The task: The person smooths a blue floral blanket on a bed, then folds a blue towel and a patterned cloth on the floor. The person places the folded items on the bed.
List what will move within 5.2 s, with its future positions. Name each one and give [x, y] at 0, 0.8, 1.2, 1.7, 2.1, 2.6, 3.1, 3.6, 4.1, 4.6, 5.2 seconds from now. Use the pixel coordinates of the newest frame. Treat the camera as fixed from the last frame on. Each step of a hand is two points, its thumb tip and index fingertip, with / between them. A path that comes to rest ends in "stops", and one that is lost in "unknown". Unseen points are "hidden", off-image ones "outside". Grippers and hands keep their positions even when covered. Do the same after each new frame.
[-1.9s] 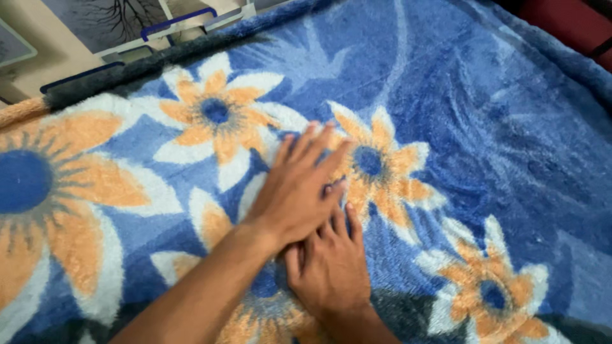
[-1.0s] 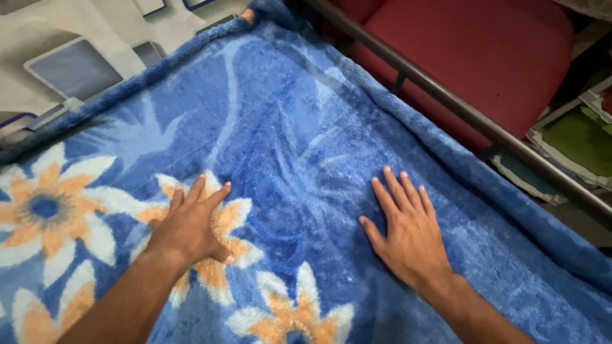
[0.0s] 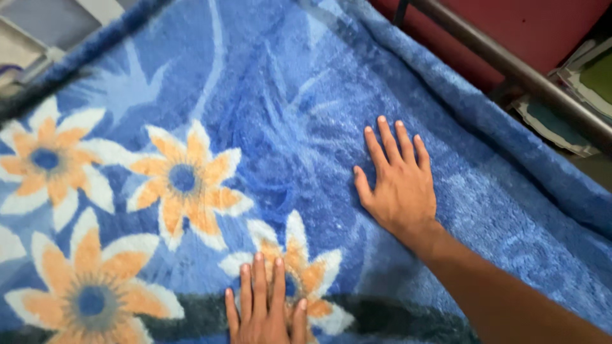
left hand: [300, 296]/[276, 257] [299, 297]/[277, 256] [300, 293]/[279, 254] outside outside outside outside outside outside outside outside
right hand: [358, 170]/[370, 128] [431, 289]/[438, 244] [442, 315]/[451, 269] outside outside outside outside outside outside outside outside

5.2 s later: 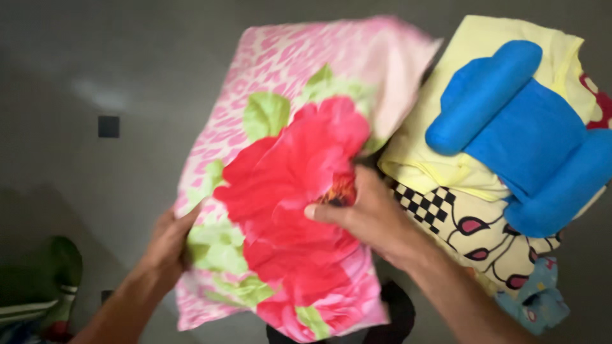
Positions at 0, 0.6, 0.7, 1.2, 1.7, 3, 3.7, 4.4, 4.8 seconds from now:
pink floral pillow: [292, 172] [248, 176] stops
blue towel with bolster rolls: [531, 139] [531, 139] [531, 139] [531, 139] [535, 131] [475, 182] [474, 182] [474, 185] [464, 183]
left hand: [204, 205]/[210, 207] [223, 214]/[190, 180] [255, 208]/[237, 168] [400, 209]/[375, 171] [430, 178]/[417, 162] [369, 173]/[357, 174] [411, 160]/[399, 154] [449, 175]/[411, 168] [440, 183]/[397, 169]
right hand: [310, 212]/[311, 177] [326, 214]/[335, 176] [360, 202]/[367, 152] [429, 205]/[422, 160] [470, 184]/[468, 161] [403, 282]/[396, 257] [528, 152]/[545, 153] [498, 170]/[552, 158] [497, 172]/[531, 159]

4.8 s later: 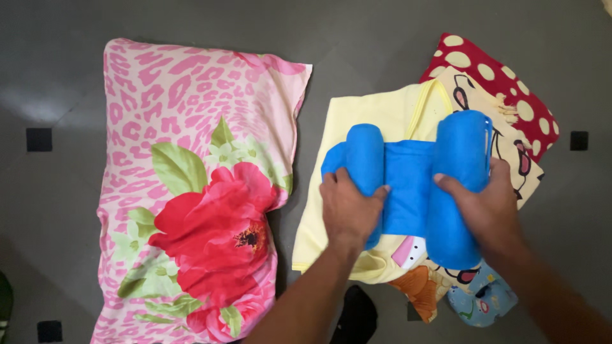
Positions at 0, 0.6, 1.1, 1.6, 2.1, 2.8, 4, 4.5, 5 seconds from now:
blue towel with bolster rolls: [409, 188] [399, 184] [399, 190] [412, 188] [398, 227] [383, 205] [378, 215] [390, 268] [362, 296]
left hand: [387, 189]/[347, 176] [371, 186]/[341, 164] [355, 156]/[366, 163] [349, 190]/[324, 172] [315, 210]/[322, 190] [354, 201]/[333, 199] [393, 218]/[343, 197] [311, 228]/[336, 227] [320, 266]/[334, 242]
right hand: [436, 178]/[469, 164] [421, 172]/[460, 142] [447, 167]/[414, 171] [489, 187]/[511, 170] [500, 205]/[466, 198] [395, 198]/[443, 165] [387, 226]/[417, 206] [404, 260]/[417, 242] [372, 272]/[372, 240]

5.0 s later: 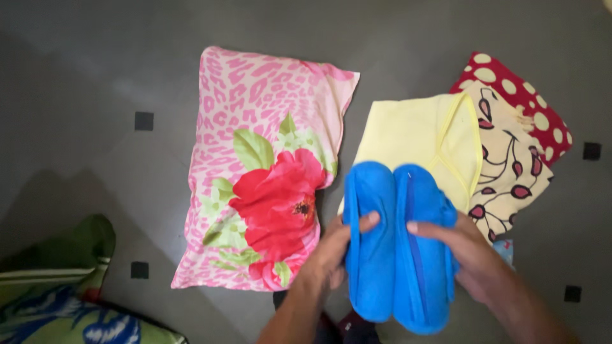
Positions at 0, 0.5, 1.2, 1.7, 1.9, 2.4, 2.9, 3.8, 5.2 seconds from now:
blue towel with bolster rolls: [400, 244] [372, 222] [355, 208] [352, 239] [366, 239] [345, 196] [331, 76] [360, 81] [223, 181]
yellow hooded baby towel: [416, 153] [416, 153] [416, 153] [416, 153] [416, 153] [416, 153] [416, 153] [404, 173] [237, 164]
left hand: [375, 216]/[379, 208] [353, 199]/[352, 186] [309, 191]/[341, 185] [332, 217]/[341, 207] [338, 206]/[350, 204] [338, 195]/[323, 166] [328, 95]/[296, 56] [356, 101]/[332, 96] [211, 199]/[207, 194]
right hand: [410, 224]/[407, 209] [388, 205]/[399, 189] [336, 259]/[336, 215] [380, 239]/[394, 204] [373, 237]/[370, 214] [347, 202]/[362, 175] [340, 98]/[365, 63] [430, 191]/[441, 184] [267, 185]/[266, 176]

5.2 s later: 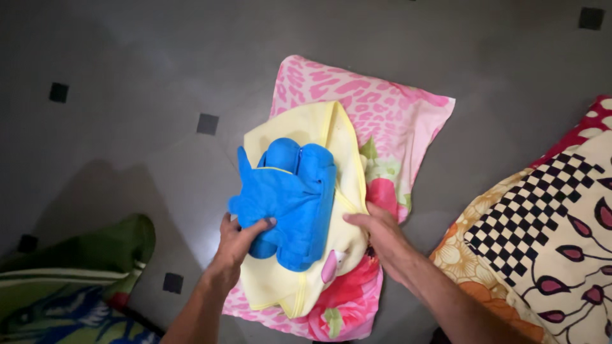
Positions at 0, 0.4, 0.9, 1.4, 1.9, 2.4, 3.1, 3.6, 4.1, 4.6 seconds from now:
blue towel with bolster rolls: [287, 203] [284, 203] [319, 221] [430, 143] [455, 57] stops
yellow hooded baby towel: [320, 191] [326, 187] [353, 201] [428, 177] [433, 132] [398, 38] stops
cream checkered leaf-patterned cloth: [564, 239] [564, 239] [564, 239] [564, 239] [564, 239] [564, 239] outside [518, 237] [601, 217] hidden
left hand: [270, 221]/[262, 212] [273, 230]/[260, 222] [303, 243]/[286, 235] [420, 184]/[389, 153] [437, 141]/[410, 100] [431, 205]/[419, 159] [503, 208]/[502, 216] [560, 216]/[599, 208] unknown
right hand: [342, 218]/[336, 204] [299, 237]/[307, 207] [350, 245]/[359, 212] [435, 196]/[465, 163] [487, 159]/[515, 131] [511, 268]/[519, 219] outside outside unknown

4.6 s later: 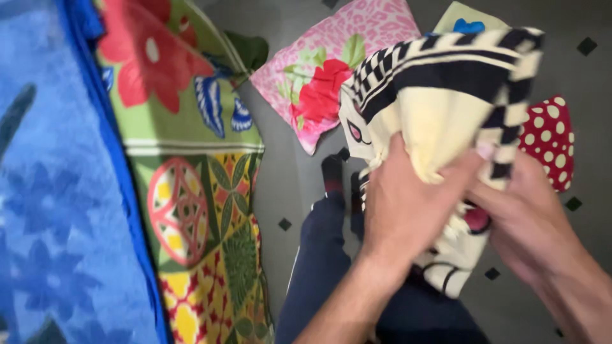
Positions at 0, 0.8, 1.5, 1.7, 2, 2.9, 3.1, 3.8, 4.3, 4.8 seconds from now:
cream checkered leaf-patterned cloth: [445, 134] [110, 269] outside outside outside outside outside [3, 331] [31, 307] [21, 314]
left hand: [473, 149]/[425, 131] outside outside outside outside outside outside outside outside outside
right hand: [457, 169]/[447, 152] [9, 312]/[33, 300] outside outside outside outside outside outside [66, 319]/[42, 320] [61, 318]/[41, 320]

